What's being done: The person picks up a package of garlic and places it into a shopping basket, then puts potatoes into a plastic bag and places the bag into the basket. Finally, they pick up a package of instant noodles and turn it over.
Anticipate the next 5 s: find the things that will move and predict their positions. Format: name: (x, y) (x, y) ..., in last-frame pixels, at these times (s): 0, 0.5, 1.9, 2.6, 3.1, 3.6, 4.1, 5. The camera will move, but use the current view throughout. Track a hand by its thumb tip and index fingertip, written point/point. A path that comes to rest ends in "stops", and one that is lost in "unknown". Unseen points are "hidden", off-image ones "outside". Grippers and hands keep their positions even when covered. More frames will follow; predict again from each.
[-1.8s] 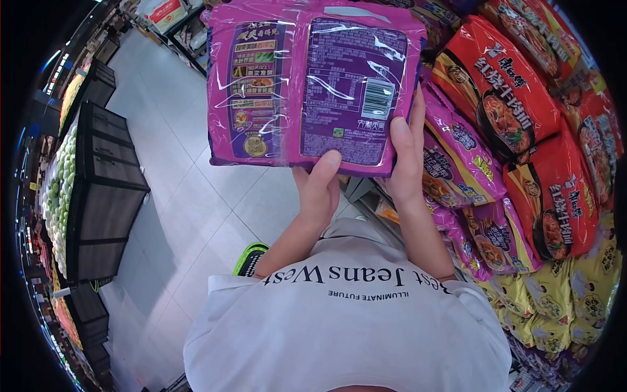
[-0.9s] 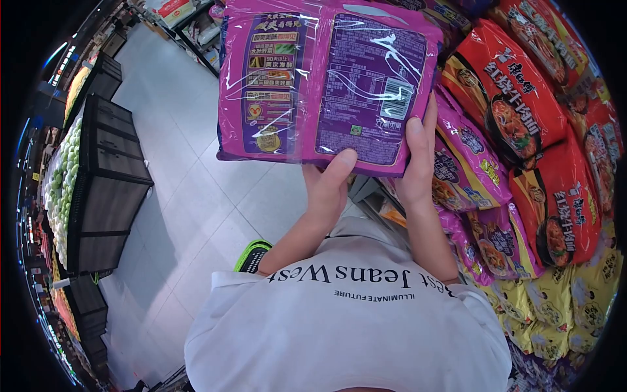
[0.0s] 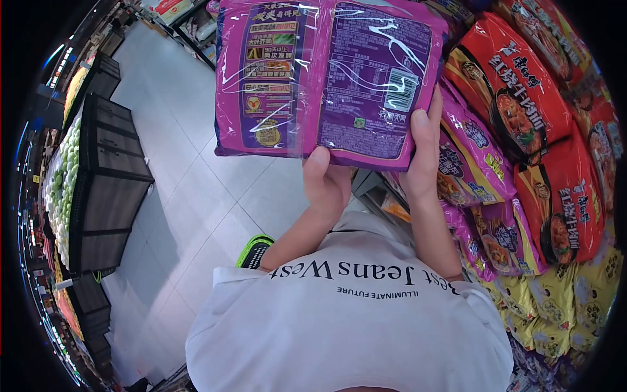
left hand: (317, 152)/(317, 106) (289, 149)/(317, 106) (288, 144)/(311, 104) (290, 144)/(313, 106) stops

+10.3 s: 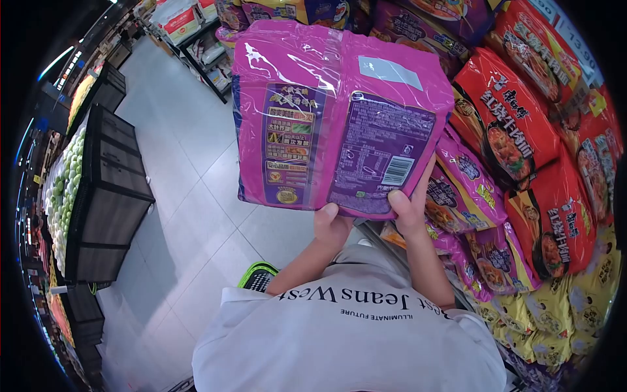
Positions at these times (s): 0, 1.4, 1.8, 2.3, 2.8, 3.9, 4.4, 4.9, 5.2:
purple instant noodle multipack: (341, 119) (327, 128) (281, 148) (232, 191) hidden (313, 223) (298, 217) (227, 213) (242, 243)
left hand: (331, 214)/(336, 162) (322, 214)/(331, 170) (285, 240)/(292, 192) (259, 264)/(250, 228) unknown
right hand: (390, 192)/(424, 135) (389, 195)/(421, 137) (353, 220)/(392, 153) (308, 216)/(303, 179) unknown

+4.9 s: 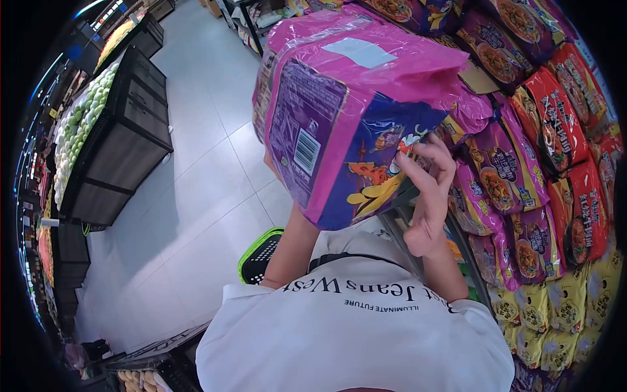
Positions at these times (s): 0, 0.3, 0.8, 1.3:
purple instant noodle multipack: (348, 113) (368, 141) (339, 148) (286, 264)
left hand: (289, 150)/(310, 133) (338, 152)/(366, 144) (282, 167)/(307, 149) (266, 294)/(273, 273)
right hand: (404, 237)/(403, 157) (432, 183)/(439, 106) (402, 55)/(371, 70) (288, 234)/(292, 236)

